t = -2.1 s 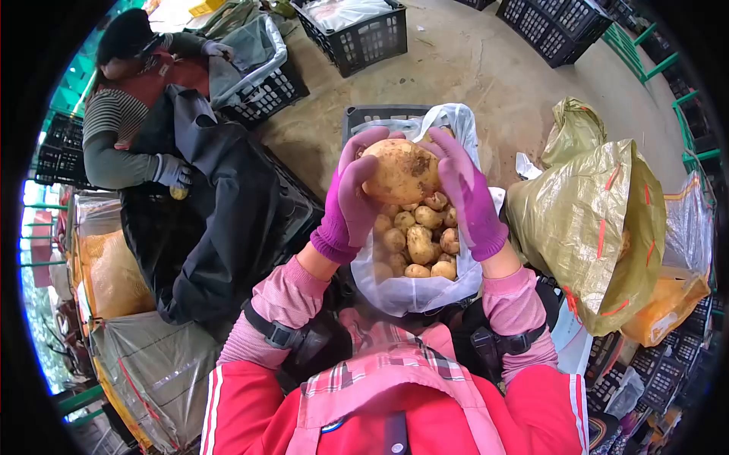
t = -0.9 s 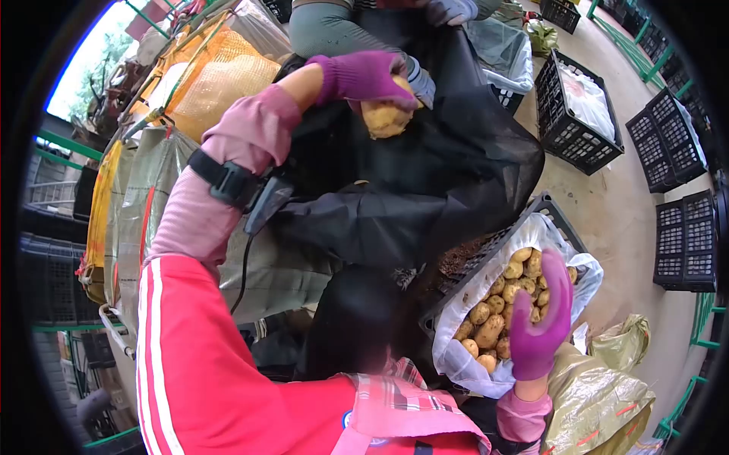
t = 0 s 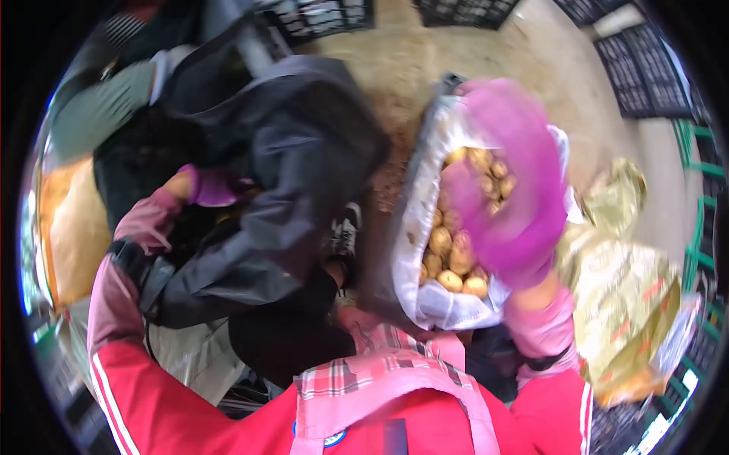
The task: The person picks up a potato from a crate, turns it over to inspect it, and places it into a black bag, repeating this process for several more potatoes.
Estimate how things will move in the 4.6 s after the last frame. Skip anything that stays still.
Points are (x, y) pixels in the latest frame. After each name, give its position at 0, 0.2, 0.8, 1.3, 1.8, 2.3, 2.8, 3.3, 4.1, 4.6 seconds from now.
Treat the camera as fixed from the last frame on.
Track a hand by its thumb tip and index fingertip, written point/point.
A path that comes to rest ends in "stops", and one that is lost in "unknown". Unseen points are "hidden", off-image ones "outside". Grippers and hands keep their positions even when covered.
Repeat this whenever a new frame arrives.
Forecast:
large oblong potato: hidden hidden hidden (487, 164) (487, 161) (533, 257) (550, 248) (535, 230) (545, 245) (552, 254)
left hand: (247, 203)/(253, 191) (230, 152)/(239, 137) (364, 134)/(326, 95) (406, 228)/(395, 204) (448, 258)/(456, 204) (535, 245)/(535, 187) (550, 247)/(541, 188) (527, 272)/(532, 180) (520, 264)/(550, 197) (533, 276)/(550, 210)
right hand: (462, 159)/(466, 110) (599, 179)/(606, 157) (493, 251)/(501, 190) (466, 199)/(484, 180) (504, 160)/(491, 155) (563, 278)/(528, 214) (596, 269)/(534, 218) (539, 251)/(551, 203) (572, 250)/(556, 206) (557, 274)/(563, 209)

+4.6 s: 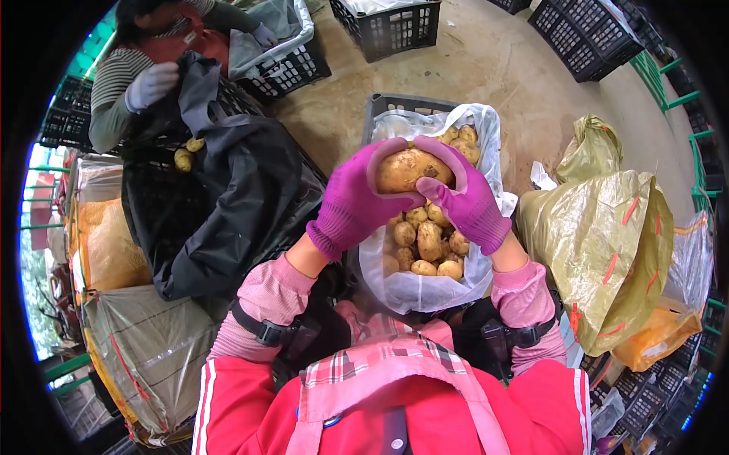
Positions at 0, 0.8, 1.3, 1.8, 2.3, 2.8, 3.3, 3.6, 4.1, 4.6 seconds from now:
large oblong potato: (412, 172) (415, 177) (381, 183) (348, 187) (172, 190) (262, 199) (254, 204) stops
large round potato: (464, 150) (464, 150) (464, 150) (464, 150) (464, 150) (464, 150) (464, 150) (464, 150) (459, 143) (412, 169)
left hand: (420, 202)/(404, 144) (383, 168)/(392, 140) (347, 179)/(363, 151) (372, 201)/(346, 136) (181, 192)/(190, 158) (256, 220)/(266, 189) (242, 184)/(234, 184) (267, 148)/(258, 122) (372, 188)/(360, 156) (390, 155)/(407, 161)
right hand: (420, 184)/(421, 141) (437, 171)/(439, 127) (421, 183)/(434, 122) (413, 181)/(407, 160) (234, 149)/(238, 126) (281, 140)/(285, 130) (277, 145)/(276, 136) (280, 151)/(282, 142) (451, 157)/(467, 136) (415, 199)/(418, 138)

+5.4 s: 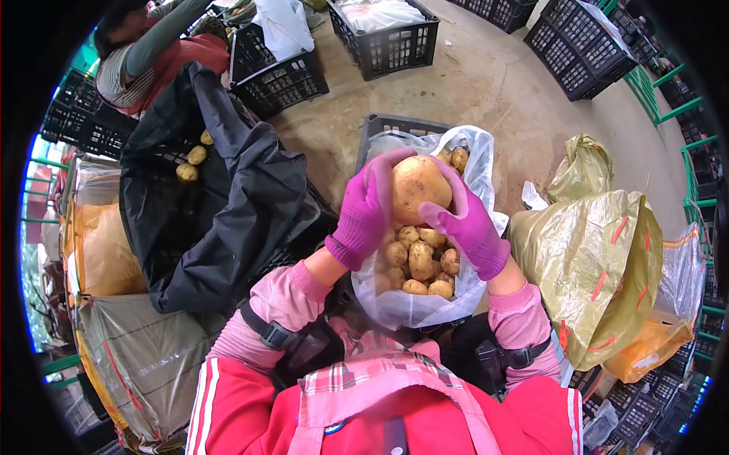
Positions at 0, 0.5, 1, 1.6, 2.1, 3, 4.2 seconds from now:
large round potato: (419, 190) (415, 180) (193, 222) (195, 195) (231, 190) hidden hidden
left hand: (395, 164)/(410, 149) (409, 189)/(408, 147) (221, 166)/(244, 130) (230, 214)/(244, 179) (259, 214)/(257, 203) (317, 202)/(306, 177) (391, 213)/(395, 165)
right hand: (427, 199)/(432, 160) (416, 221)/(441, 150) (435, 193)/(429, 170) (269, 220)/(236, 202) (265, 217)/(237, 200) (391, 208)/(402, 188) (404, 205)/(411, 159)

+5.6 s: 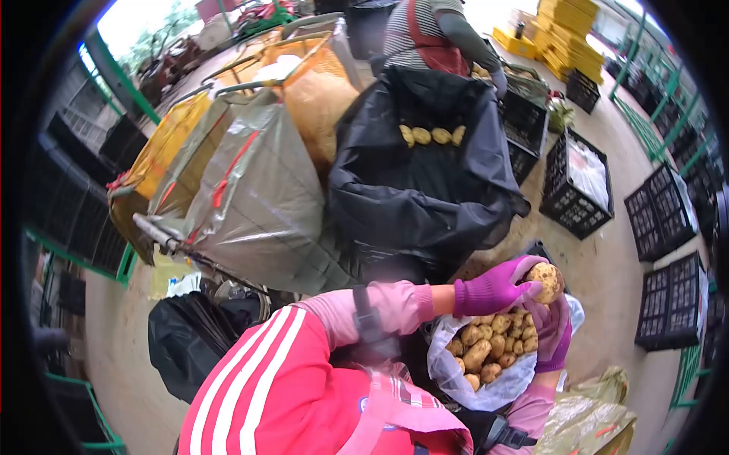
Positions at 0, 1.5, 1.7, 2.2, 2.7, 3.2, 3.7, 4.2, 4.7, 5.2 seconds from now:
tan oval potato: hidden (537, 316) (520, 300) (520, 286) (488, 334) (187, 156) hidden hidden hidden hidden
pale speckled potato: hidden hidden hidden (488, 325) (527, 320) hidden hidden hidden hidden hidden
long knobbly potato: (476, 356) (476, 356) (476, 356) (476, 356) (476, 355) (475, 354) (475, 353) (525, 315) (522, 306) (515, 309)
left hand: (537, 287)/(546, 264) (539, 289)/(539, 273) (542, 291)/(540, 288) (539, 265)/(542, 275) (520, 294)/(531, 324) (167, 162)/(222, 117) (523, 261)/(527, 259) (532, 286)/(529, 296) (521, 273)/(523, 288) (517, 281)/(526, 276)
right hand: (568, 305)/(558, 291) (533, 316)/(536, 316) (545, 291)/(540, 283) (494, 320)/(496, 320) (553, 342)/(565, 313) (565, 330)/(566, 313) (473, 347)/(492, 349) (525, 326)/(548, 300) (518, 321)/(554, 297) (551, 318)/(547, 302)

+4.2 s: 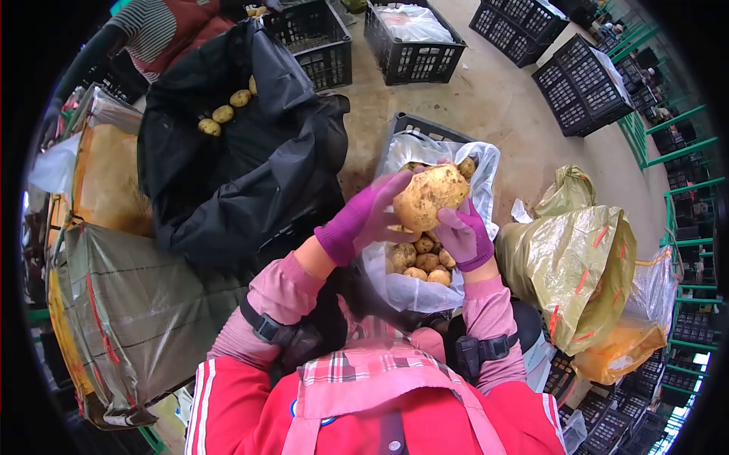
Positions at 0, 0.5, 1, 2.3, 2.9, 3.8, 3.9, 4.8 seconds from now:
long knobbly potato: (431, 197) (421, 190) (417, 198) (256, 123) stops
smooth oval potato: hidden hidden hidden (393, 202) (367, 173) (367, 193) (372, 196) (221, 157)
pale yellow potato: hidden hidden hidden hidden (421, 201) (437, 211) (425, 216) (255, 164)
left hand: (406, 175)/(416, 182) (380, 175)/(400, 181) (374, 194)/(387, 174) (405, 177)/(407, 163) (363, 150)/(391, 145) (328, 219)/(390, 215) (322, 221)/(386, 211) (360, 160)/(381, 157)
right hand: (432, 218)/(438, 172) (413, 228)/(438, 172) (451, 197)/(435, 180) (435, 172)/(426, 173) (432, 201)/(430, 181) (452, 237)/(448, 203) (427, 240)/(433, 203) (397, 205)/(397, 188)

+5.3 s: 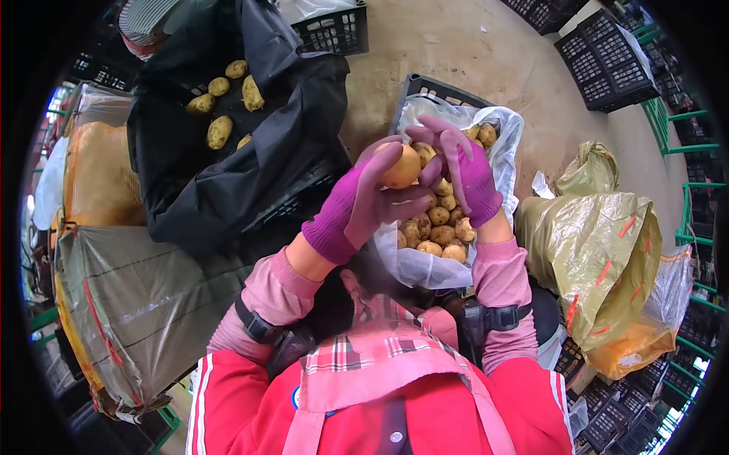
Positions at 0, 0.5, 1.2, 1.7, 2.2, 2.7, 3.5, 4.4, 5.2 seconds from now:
round brown potato: (398, 166) (360, 144) (307, 311) hidden hidden hidden hidden hidden hidden
yellow oval potato: hidden hidden hidden hidden (464, 196) (432, 161) (429, 180) (433, 189) (435, 193)
left hand: (385, 152)/(401, 148) (343, 124)/(371, 125) (242, 257)/(323, 210) (73, 352)/(61, 305) (360, 164)/(375, 153) (386, 158)/(393, 151) (413, 185)/(422, 162) (430, 229)/(420, 155) (430, 236)/(421, 163)
right hand: (451, 130)/(428, 121) (394, 204)/(400, 184) (461, 217)/(449, 168) (494, 193)/(478, 159) (454, 181)/(462, 175) (429, 163)/(441, 150) (458, 167)/(449, 138) (477, 162)/(445, 163) (481, 179)/(461, 169)

